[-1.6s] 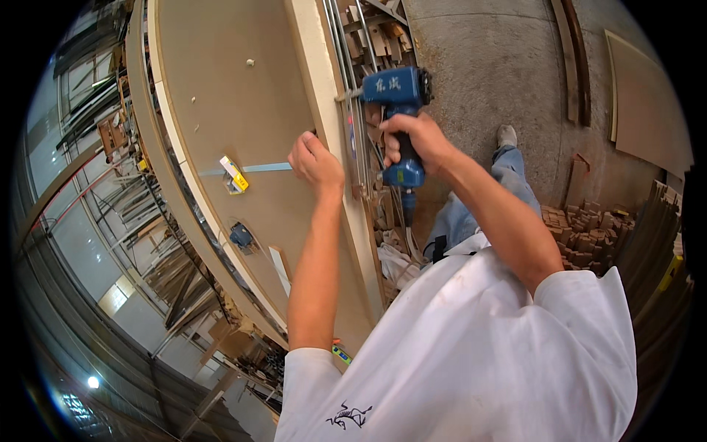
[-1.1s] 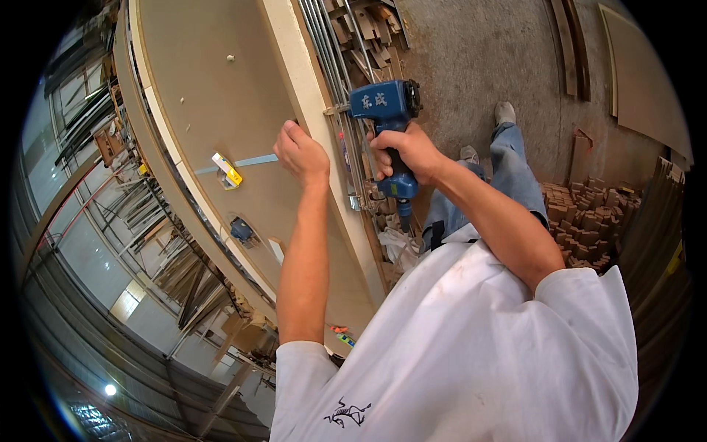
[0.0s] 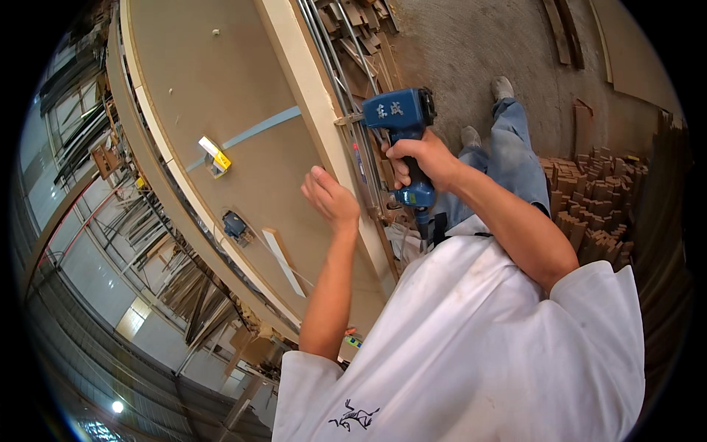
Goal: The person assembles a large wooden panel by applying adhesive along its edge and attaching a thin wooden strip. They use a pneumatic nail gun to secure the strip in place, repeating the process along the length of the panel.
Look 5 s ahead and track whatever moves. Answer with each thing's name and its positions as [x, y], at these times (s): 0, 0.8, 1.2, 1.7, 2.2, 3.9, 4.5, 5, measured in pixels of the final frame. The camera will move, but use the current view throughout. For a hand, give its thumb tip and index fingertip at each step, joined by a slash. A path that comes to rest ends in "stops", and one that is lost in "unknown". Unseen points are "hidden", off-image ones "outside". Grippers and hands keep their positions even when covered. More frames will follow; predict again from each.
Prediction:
blue pneumatic nail gun: [398, 130] [410, 171] [413, 196] [412, 221] [414, 240] [418, 289] [424, 304] [425, 310]
clear air hose: hidden [396, 257] [400, 302] [395, 312] [394, 310] [387, 331] [372, 315] [373, 316]
left hand: [318, 171]/[329, 175] [318, 164]/[327, 158] [340, 217]/[341, 209] [330, 213]/[337, 209] [323, 210]/[337, 210] [333, 254]/[329, 233] [361, 302]/[351, 284] [363, 306]/[362, 286]
right hand: [392, 153]/[386, 150] [403, 190]/[399, 185] [405, 211]/[403, 211] [406, 235]/[404, 233] [408, 253]/[405, 250] [415, 305]/[412, 299] [420, 319]/[416, 313] [421, 324]/[419, 320]

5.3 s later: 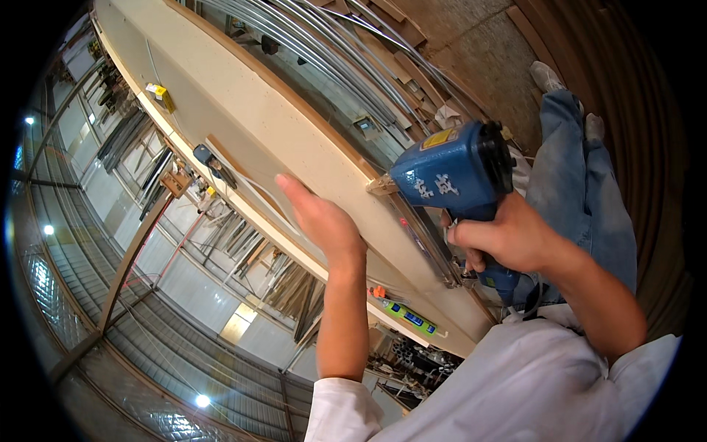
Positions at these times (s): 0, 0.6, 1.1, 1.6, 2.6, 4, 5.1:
blue pneumatic nail gun: [453, 192] [466, 219] [533, 239] [669, 287] hidden hidden hidden
clear air hose: [271, 199] [376, 293] [407, 294] [364, 250] [177, 107] outside [88, 35]
left hand: [282, 179]/[300, 155] [270, 169]/[294, 146] [277, 142]/[295, 135] [604, 326]/[612, 315] [489, 77]/[419, 61] [199, 101]/[198, 103] unknown
right hand: [453, 235]/[449, 226] [467, 259]/[464, 248] [527, 274]/[509, 249] [665, 288]/[659, 268] unknown

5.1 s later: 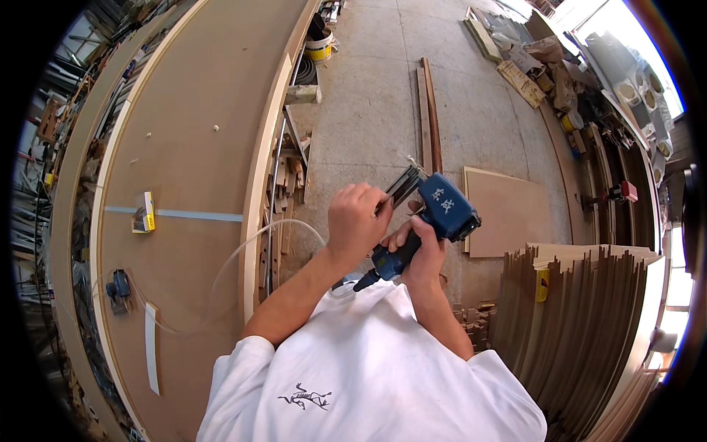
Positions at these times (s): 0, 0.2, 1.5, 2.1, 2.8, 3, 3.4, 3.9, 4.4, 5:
blue pneumatic nail gun: [426, 219] [433, 222] [410, 284] [331, 389] [309, 389] [301, 390] [295, 392] [299, 398] [297, 415] [292, 431]
clear air hose: [254, 235] [256, 237] [233, 293] [238, 334] [249, 360] [251, 365] [241, 360] [254, 364] [254, 372] [251, 385]
left hand: [388, 203]/[383, 204] [400, 205]/[390, 205] [305, 302]/[324, 301] [254, 365]/[241, 355] [224, 346]/[224, 341] [220, 347]/[220, 342] [223, 351]/[224, 348] [222, 351]/[226, 349] [220, 348]/[219, 342] [223, 361]/[221, 355]
right hand: [416, 219]/[409, 204] [423, 225]/[415, 212] [414, 278]/[402, 275] [331, 386]/[323, 382] [305, 396]/[297, 395] [300, 397]/[293, 396] [295, 401]/[283, 398] [299, 409]/[288, 405] [298, 425]/[290, 423] [292, 438]/[284, 434]

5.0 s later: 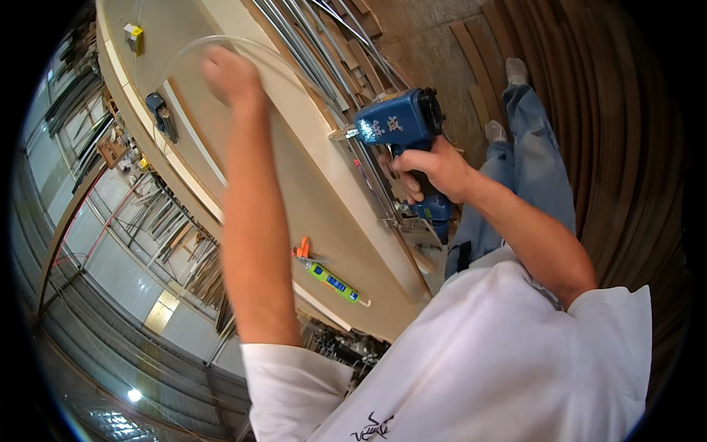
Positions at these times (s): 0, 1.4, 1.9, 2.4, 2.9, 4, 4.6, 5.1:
blue pneumatic nail gun: [400, 143] [425, 168] [435, 202] [440, 232] [447, 257] [456, 295] [458, 309] [458, 314]
clear air hose: [243, 41] [227, 80] [233, 119] hidden hidden hidden hidden hidden
left hand: [218, 49]/[236, 54] [362, 222]/[367, 208] [357, 221]/[363, 212] [345, 215]/[361, 213] [341, 212]/[355, 207] [412, 310]/[415, 306] [413, 311]/[413, 299] [412, 320]/[416, 311]
right hand: [400, 161]/[387, 160] [420, 183]/[414, 185] [429, 214]/[424, 215] [435, 245]/[429, 241] [442, 269]/[436, 265] [452, 299]/[453, 301] [455, 312]/[456, 314] [455, 321]/[453, 318]

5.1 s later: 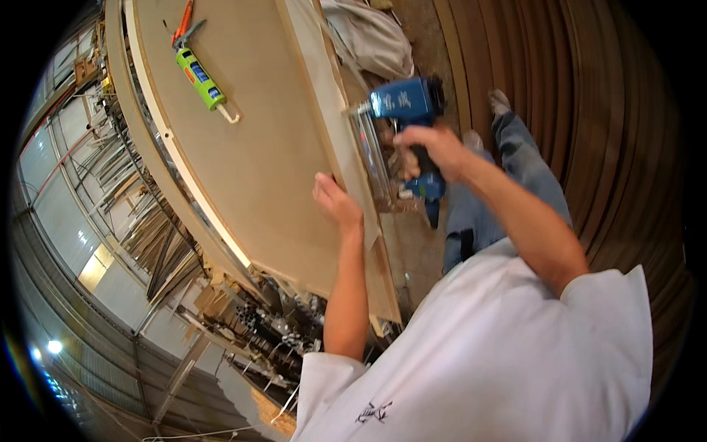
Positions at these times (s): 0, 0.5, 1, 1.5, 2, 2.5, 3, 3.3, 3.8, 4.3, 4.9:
blue pneumatic nail gun: [403, 124] [417, 137] [615, 266] [480, 158] [418, 163] [420, 165] [421, 167] [420, 176] [421, 187] [445, 157] [423, 118]
clear air hose: hidden hidden [401, 138] [253, 227] [323, 272] [314, 248] [302, 204] [304, 192] [308, 189] [309, 193] [318, 201]
left hand: [319, 182]/[333, 179] [328, 194]/[326, 184] [246, 65]/[257, 73] [351, 299]/[360, 295] [351, 212]/[348, 201] [339, 178]/[349, 179] [325, 127]/[339, 137] [319, 110]/[334, 124] [322, 108]/[337, 126] [324, 112]/[341, 127] [338, 132]/[351, 143]
right hand: [399, 140]/[394, 144] [414, 153]/[412, 162] [621, 286]/[615, 235] [476, 164]/[468, 165] [417, 170]/[404, 167] [415, 175]/[404, 174] [416, 178]/[407, 178] [417, 190]/[409, 189] [419, 200]/[409, 198] [443, 167]/[428, 165] [418, 128]/[404, 127]

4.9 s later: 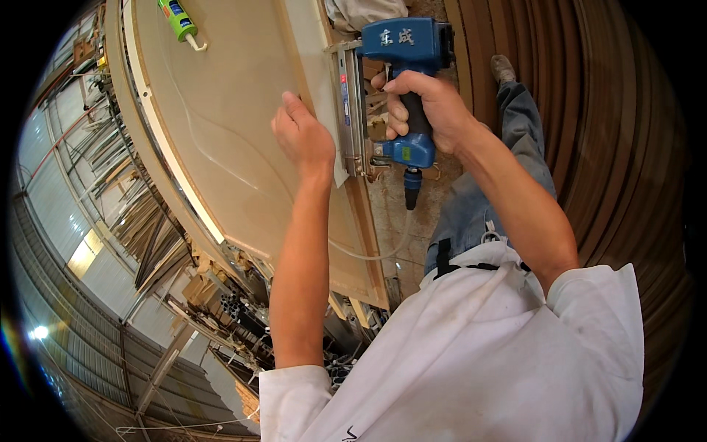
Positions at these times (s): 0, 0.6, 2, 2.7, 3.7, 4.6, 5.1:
blue pneumatic nail gun: [400, 73] [419, 72] [408, 87] [398, 33] [409, 46] [386, 46] [370, 30]
clear air hose: [249, 183] [238, 196] [255, 183] [275, 193] [263, 208] [241, 200] [265, 215]
left hand: [288, 95]/[309, 111] [294, 107]/[296, 112] [295, 123]/[302, 120] [297, 107]/[302, 110] [295, 123]/[298, 124] [288, 132]/[297, 130] [274, 131]/[290, 122]
right hand: [392, 84]/[373, 86] [415, 82]/[396, 84] [406, 91]/[395, 97] [387, 31]/[375, 40] [393, 39]/[379, 49] [380, 41]/[367, 54] [355, 37]/[351, 51]

